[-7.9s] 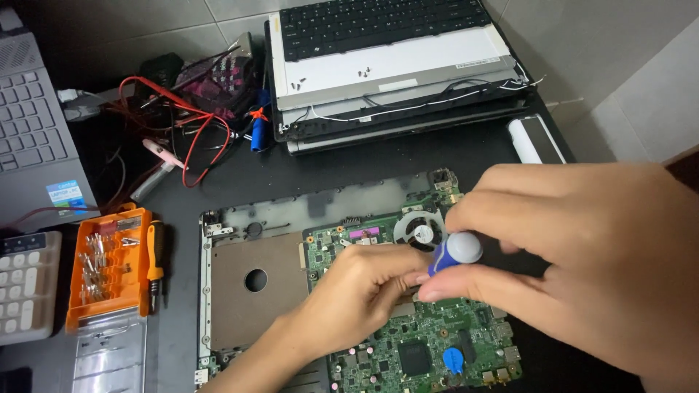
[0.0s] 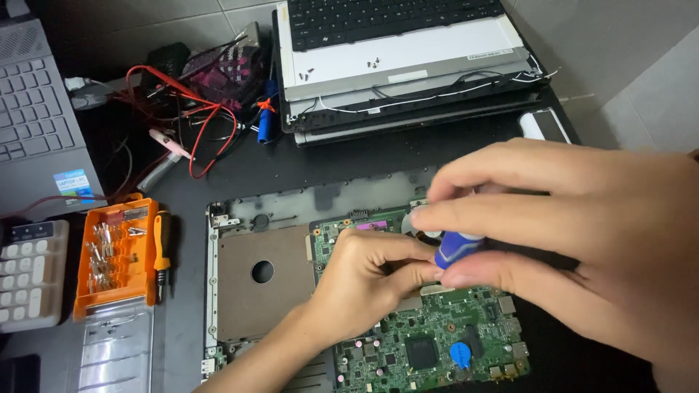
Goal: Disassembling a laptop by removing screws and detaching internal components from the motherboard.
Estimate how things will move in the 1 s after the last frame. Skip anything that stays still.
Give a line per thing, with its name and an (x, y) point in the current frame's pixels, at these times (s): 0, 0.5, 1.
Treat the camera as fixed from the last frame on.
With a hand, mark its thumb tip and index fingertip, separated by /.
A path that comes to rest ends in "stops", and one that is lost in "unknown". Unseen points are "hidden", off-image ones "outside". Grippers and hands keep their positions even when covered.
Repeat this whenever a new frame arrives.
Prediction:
blue screwdriver with gray cap: (454, 249) (440, 255) (363, 223)
left hand: (448, 274)/(454, 265) (443, 270)/(447, 269) (424, 264)/(418, 255)

